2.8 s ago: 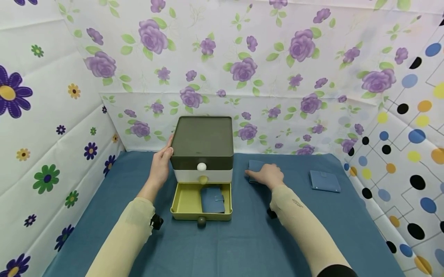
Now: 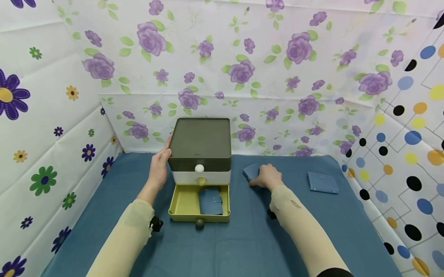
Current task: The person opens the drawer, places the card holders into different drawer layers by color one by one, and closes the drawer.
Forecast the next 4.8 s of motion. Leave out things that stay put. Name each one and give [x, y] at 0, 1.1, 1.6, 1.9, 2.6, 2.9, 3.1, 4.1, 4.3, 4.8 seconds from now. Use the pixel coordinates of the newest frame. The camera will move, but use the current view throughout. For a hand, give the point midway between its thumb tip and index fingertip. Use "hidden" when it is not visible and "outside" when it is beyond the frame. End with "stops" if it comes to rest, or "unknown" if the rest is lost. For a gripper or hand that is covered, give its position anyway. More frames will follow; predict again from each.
blue card holder: [253, 172] [254, 180] [255, 182] [254, 183] [238, 191] [228, 191] [223, 192] [195, 200] [190, 201] [183, 201]
left hand: [171, 144] [173, 151] [171, 145] [173, 148] [173, 150] [173, 151] [171, 154] [173, 153] [173, 150] [173, 147]
right hand: [252, 177] [253, 179] [253, 181] [250, 182] [234, 189] [225, 190] [220, 191] [195, 198] [191, 200] [184, 201]

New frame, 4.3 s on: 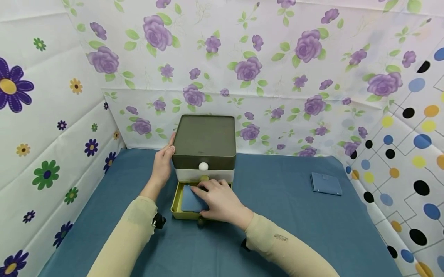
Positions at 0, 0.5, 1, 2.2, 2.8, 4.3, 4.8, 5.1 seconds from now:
blue card holder: [194, 199] [186, 199] [185, 199] [187, 203] [188, 203] [193, 203] stops
right hand: [194, 198] [187, 199] [185, 199] [185, 201] [185, 201] [222, 187] [248, 184] [260, 184]

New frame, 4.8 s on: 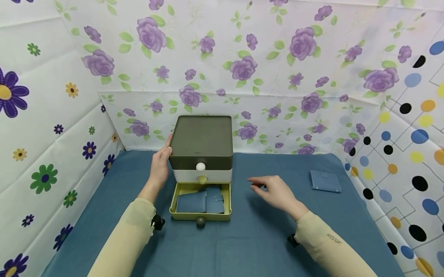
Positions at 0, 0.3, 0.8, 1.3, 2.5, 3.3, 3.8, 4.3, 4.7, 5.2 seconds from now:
blue card holder: [325, 182] [325, 182] [325, 182] [325, 182] [321, 181] [319, 180] [316, 181] stops
left hand: [169, 154] [170, 154] [172, 143] [171, 141] [173, 144] [173, 144] [173, 146] [171, 141] stops
right hand: [246, 183] [258, 183] [279, 182] [293, 181] [315, 181] [317, 178] [316, 178] [318, 182] stops

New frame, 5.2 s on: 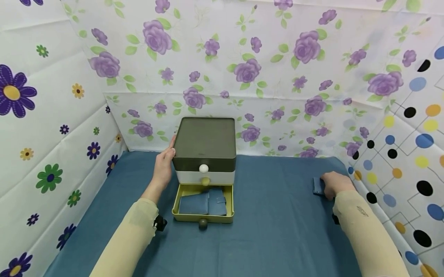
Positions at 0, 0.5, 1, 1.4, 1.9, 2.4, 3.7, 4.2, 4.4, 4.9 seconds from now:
blue card holder: [319, 186] [312, 186] [295, 185] [283, 184] [267, 185] [255, 187] [225, 196] [213, 200] stops
left hand: [174, 142] [176, 144] [176, 146] [178, 148] [175, 142] [173, 155] [175, 155] [177, 152] [177, 152] [177, 145]
right hand: [321, 187] [311, 187] [291, 185] [279, 184] [263, 186] [250, 188] [222, 197] [210, 200] [209, 199] [212, 201]

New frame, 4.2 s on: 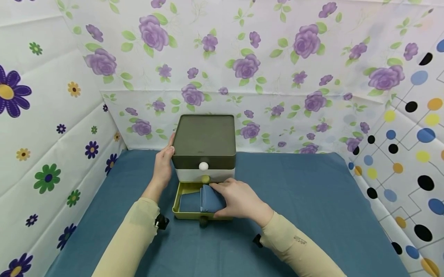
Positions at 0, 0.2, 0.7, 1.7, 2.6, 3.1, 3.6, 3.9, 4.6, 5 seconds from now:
blue card holder: [212, 199] [210, 198] [213, 200] [218, 192] stops
yellow-green drawer: [203, 204] [203, 204] [203, 204] [203, 204] [204, 203] [204, 204] [205, 199] [204, 197] [205, 193] [206, 190]
left hand: [176, 150] [176, 150] [176, 144] [177, 147] [176, 149] [176, 148] [176, 149] [176, 146] [174, 140] [173, 140]
right hand: [210, 198] [209, 197] [212, 199] [198, 219] [197, 224] [199, 220] [199, 213] [199, 208] [201, 200] [201, 195]

